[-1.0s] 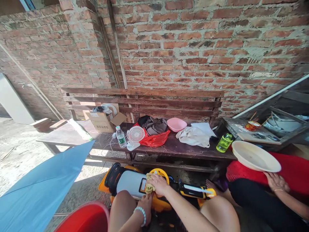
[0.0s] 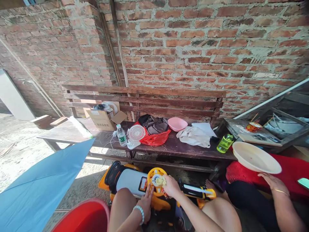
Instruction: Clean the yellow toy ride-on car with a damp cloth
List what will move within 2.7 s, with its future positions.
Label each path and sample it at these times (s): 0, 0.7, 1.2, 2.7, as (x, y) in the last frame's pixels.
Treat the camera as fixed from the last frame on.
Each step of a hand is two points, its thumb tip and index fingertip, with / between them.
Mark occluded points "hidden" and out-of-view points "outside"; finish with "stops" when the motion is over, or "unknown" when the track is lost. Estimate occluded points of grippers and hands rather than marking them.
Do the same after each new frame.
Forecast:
yellow cleaning cloth: (161, 182) (157, 195) (145, 182) (154, 172)
left hand: (150, 216)/(153, 187) (143, 202)/(147, 184) (147, 200)/(152, 191) (148, 210)/(149, 189)
right hand: (166, 184)/(161, 178) (158, 204)/(153, 202) (149, 188)/(143, 183) (156, 179)/(152, 174)

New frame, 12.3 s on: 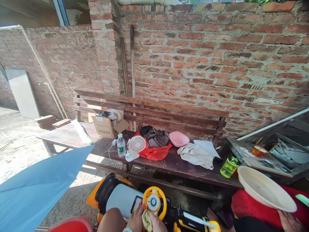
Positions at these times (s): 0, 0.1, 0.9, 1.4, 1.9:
yellow cleaning cloth: hidden (152, 206) (170, 211) (182, 215) (178, 198)
left hand: outside/(149, 208) (146, 223)/(146, 203) (145, 216)/(152, 201) (150, 217)/(153, 202) (152, 218)/(154, 204)

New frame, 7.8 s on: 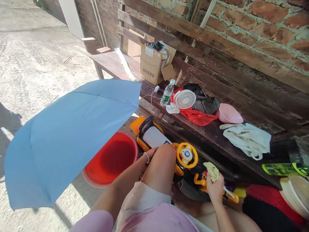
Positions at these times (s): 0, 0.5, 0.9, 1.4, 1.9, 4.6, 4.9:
yellow cleaning cloth: (211, 171) (211, 171) (211, 170) (212, 171) (212, 171) (210, 173) (182, 154)
left hand: (165, 148)/(168, 152) (160, 176)/(163, 179) (145, 146)/(150, 143) unknown

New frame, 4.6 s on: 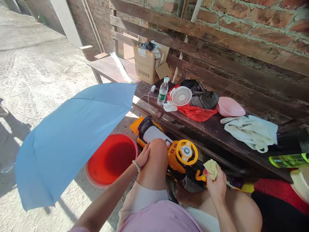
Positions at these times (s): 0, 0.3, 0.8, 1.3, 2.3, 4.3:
yellow cleaning cloth: (211, 168) (182, 151) (182, 141) (189, 158) (183, 148) hidden
left hand: (151, 147)/(152, 142) (157, 164)/(163, 159) (180, 171)/(182, 158) (175, 173)/(181, 161) unknown
right hand: (208, 170)/(213, 163) (182, 161)/(181, 150) (184, 147)/(180, 138) (187, 163)/(188, 158) (184, 148)/(181, 143) (179, 175)/(173, 169)

